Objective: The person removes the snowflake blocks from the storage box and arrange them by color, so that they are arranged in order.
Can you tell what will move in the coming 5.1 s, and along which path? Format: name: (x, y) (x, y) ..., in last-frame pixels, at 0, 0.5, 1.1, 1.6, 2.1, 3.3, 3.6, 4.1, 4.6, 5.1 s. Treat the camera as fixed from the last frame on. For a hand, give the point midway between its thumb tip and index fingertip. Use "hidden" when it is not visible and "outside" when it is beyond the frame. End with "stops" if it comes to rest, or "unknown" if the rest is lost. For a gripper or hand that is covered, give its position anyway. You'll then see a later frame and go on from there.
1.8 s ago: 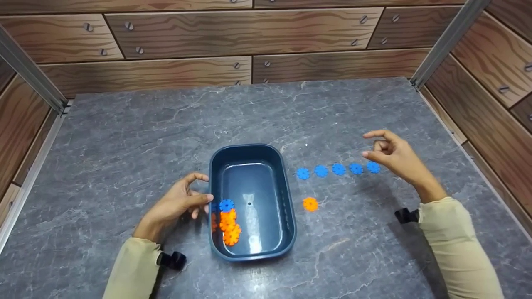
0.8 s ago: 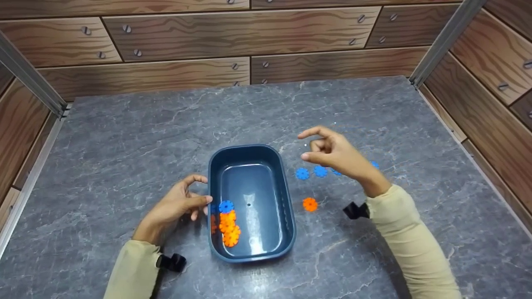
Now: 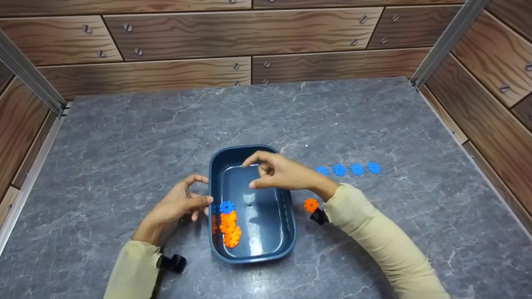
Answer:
blue snowflake block: (227, 207) (227, 207) (227, 207) (227, 207) (226, 207) (229, 199) (236, 188) (259, 171) (285, 156) (329, 149)
right hand: (255, 180) (240, 194) (236, 206) (236, 209) (237, 209) (239, 201) (246, 191) (267, 175) (293, 161) (335, 154)

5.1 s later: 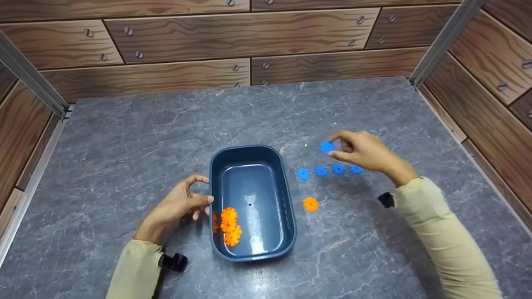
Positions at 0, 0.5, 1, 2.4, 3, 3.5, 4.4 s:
blue snowflake block: (327, 148) (371, 145) (394, 148) (392, 165) stops
right hand: (334, 153) (374, 151) (398, 153) (397, 167) (394, 168) (398, 166) (388, 156)

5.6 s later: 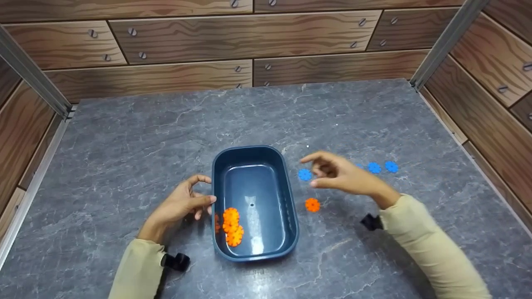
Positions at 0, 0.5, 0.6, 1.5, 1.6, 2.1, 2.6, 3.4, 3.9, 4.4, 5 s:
orange snowflake block: (231, 215) (231, 215) (231, 215) (231, 215) (231, 215) (231, 215) (231, 215) (239, 205) (257, 186) (285, 180) (316, 183)
right hand: (313, 177) (271, 191) (263, 196) (240, 210) (240, 211) (241, 215) (241, 218) (246, 208) (264, 191) (292, 186) (321, 187)

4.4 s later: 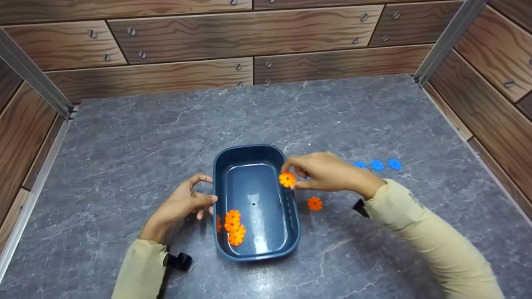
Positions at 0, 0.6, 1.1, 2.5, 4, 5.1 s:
orange snowflake block: (287, 179) (318, 181) (333, 191) (335, 200) stops
right hand: (294, 185) (323, 185) (337, 194) (339, 202) (309, 185) (257, 199)

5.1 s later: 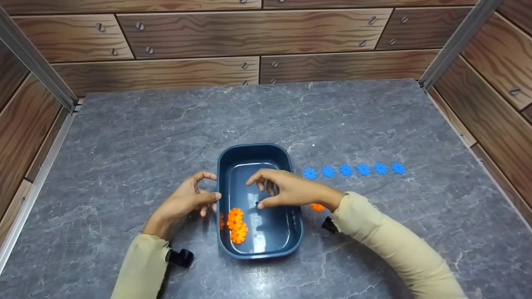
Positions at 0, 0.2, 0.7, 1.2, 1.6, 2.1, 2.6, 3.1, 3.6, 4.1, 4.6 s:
orange snowflake block: (236, 215) (236, 215) (236, 215) (236, 215) (235, 215) (236, 215) (237, 216) (239, 214) (243, 203) (261, 191) (296, 183)
right hand: (261, 198) (256, 201) (246, 210) (245, 215) (246, 216) (246, 217) (247, 218) (248, 216) (252, 207) (269, 194) (304, 188)

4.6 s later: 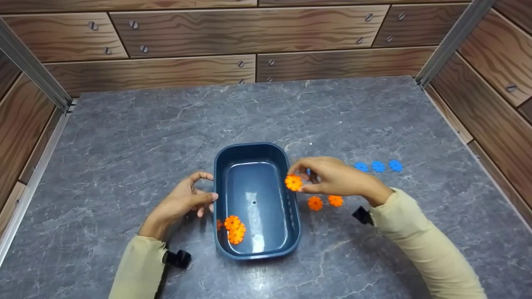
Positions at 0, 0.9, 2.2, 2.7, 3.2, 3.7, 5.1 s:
orange snowflake block: (293, 183) (338, 187) (359, 195) (357, 197) (356, 197) (357, 197) hidden
right hand: (301, 187) (343, 191) (363, 198) (361, 200) (361, 200) (362, 200) (319, 196)

